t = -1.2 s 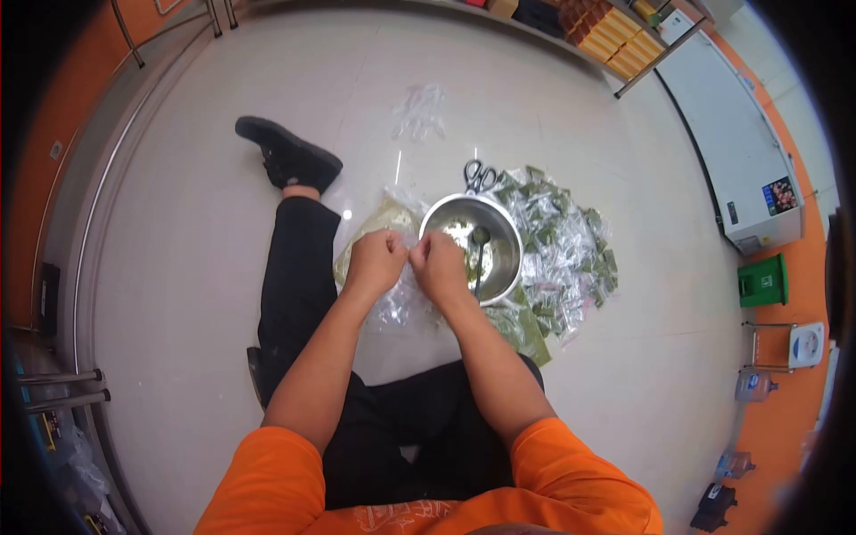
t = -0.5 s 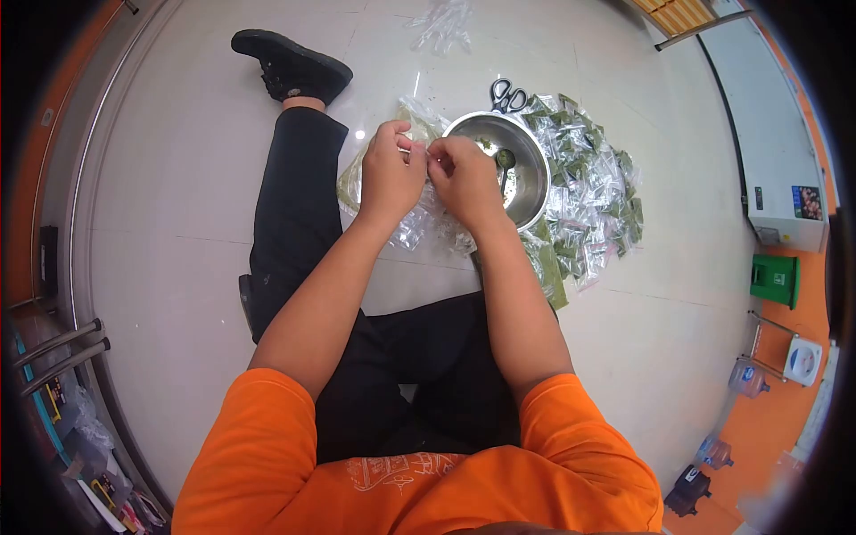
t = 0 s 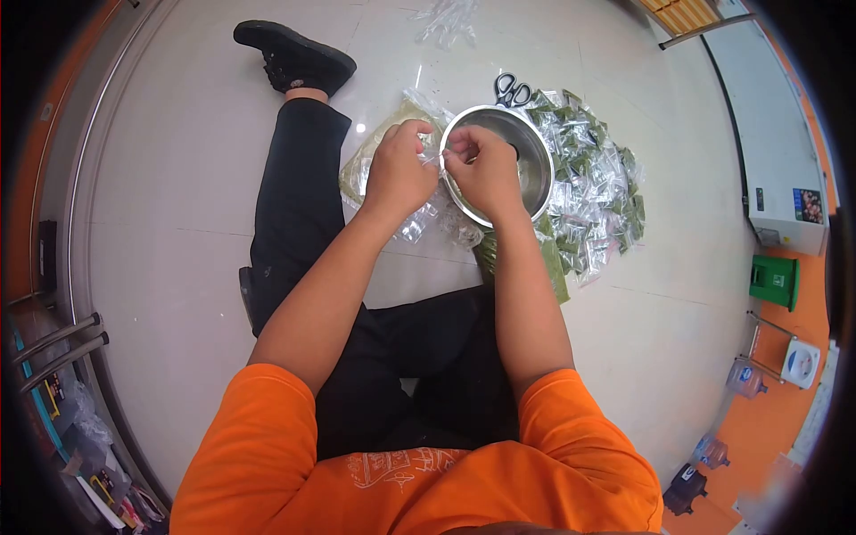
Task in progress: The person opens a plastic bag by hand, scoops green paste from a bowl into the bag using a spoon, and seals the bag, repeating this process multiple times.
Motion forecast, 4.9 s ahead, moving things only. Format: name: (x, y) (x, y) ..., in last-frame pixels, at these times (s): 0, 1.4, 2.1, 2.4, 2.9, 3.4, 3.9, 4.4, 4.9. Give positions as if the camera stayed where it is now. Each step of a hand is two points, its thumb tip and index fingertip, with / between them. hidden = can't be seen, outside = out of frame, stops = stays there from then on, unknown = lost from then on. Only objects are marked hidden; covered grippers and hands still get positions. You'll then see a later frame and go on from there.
small clear plastic bag: (432, 156) (438, 165) (446, 174) (447, 177) (454, 181) (439, 173) (443, 161) (462, 166) (469, 177)
black long-handled spoon: (515, 158) (476, 175) (521, 206) (533, 209) (487, 217) (510, 175) (550, 171) (549, 176) (537, 187)
left hand: (428, 164)/(427, 127) (449, 170)/(437, 159) (463, 178)/(453, 160) (463, 181)/(453, 164) (470, 185)/(461, 165) (455, 178)/(443, 163) (458, 168)/(447, 145) (477, 180)/(469, 143) (477, 194)/(480, 146)
right hand: (449, 156)/(454, 141) (505, 200)/(502, 199) (536, 230)/(533, 222) (541, 232)/(541, 236) (487, 229)/(486, 231) (518, 202)/(508, 205) (568, 188)/(565, 190) (607, 191)/(583, 189) (593, 189)/(574, 189)

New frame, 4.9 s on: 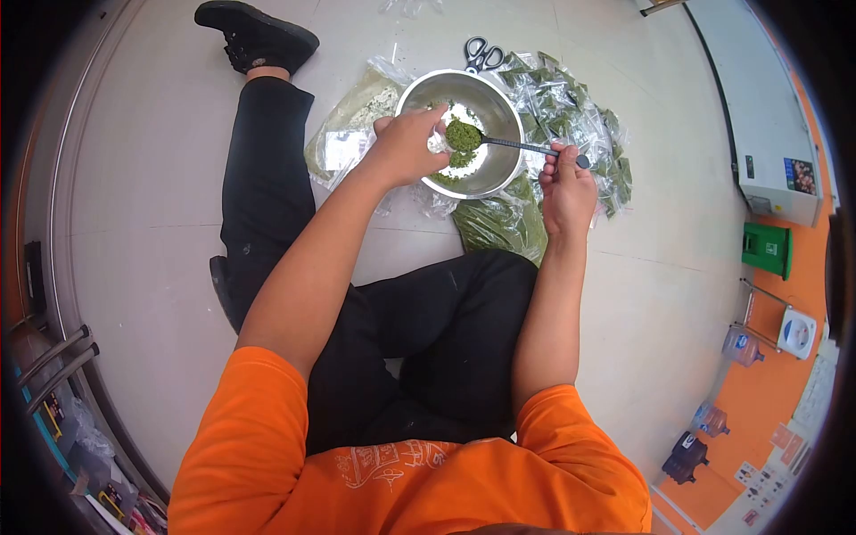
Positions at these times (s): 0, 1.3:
small clear plastic bag: (437, 140) (446, 125)
left hand: (446, 157)/(447, 108) (460, 137)/(448, 95)
right hand: (573, 146)/(552, 147) (542, 162)/(536, 157)

